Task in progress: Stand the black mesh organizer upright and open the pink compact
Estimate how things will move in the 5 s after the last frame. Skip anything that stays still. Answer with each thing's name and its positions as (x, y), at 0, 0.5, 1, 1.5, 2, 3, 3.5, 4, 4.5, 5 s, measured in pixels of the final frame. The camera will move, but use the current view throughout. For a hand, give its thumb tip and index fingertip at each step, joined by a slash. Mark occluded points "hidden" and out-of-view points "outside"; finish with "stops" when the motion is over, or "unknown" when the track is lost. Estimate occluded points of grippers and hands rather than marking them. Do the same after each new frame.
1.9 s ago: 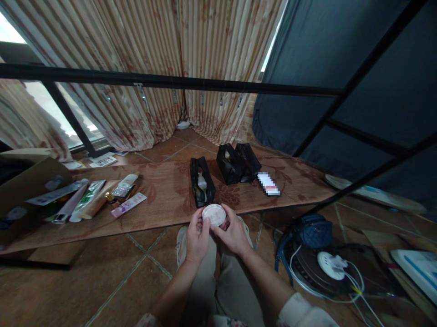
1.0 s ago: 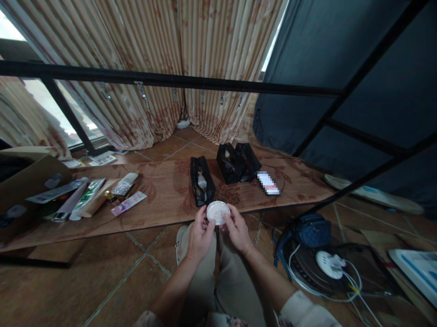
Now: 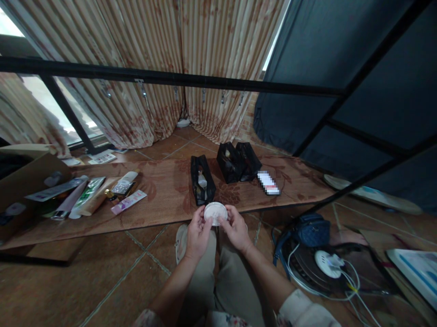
right hand: (219, 219)/(222, 210) (221, 218)/(224, 205) (224, 218)/(228, 204) (219, 222)/(223, 210) (224, 219)/(228, 207) (220, 219)/(224, 205) (222, 218)/(225, 204) (222, 216)/(225, 205) (221, 218)/(222, 208) (221, 218)/(222, 208)

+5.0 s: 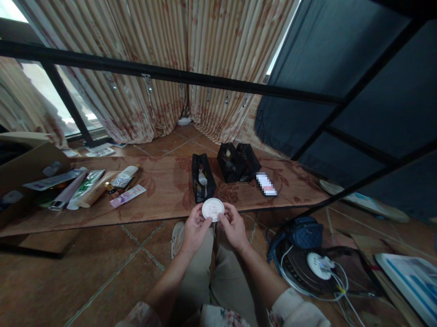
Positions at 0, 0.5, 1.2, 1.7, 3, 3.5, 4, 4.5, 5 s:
left hand: (212, 218)/(205, 205) (211, 217)/(205, 205) (210, 216)/(205, 205) (210, 217)/(209, 208) (205, 210)/(210, 206) (217, 223)/(211, 207) stops

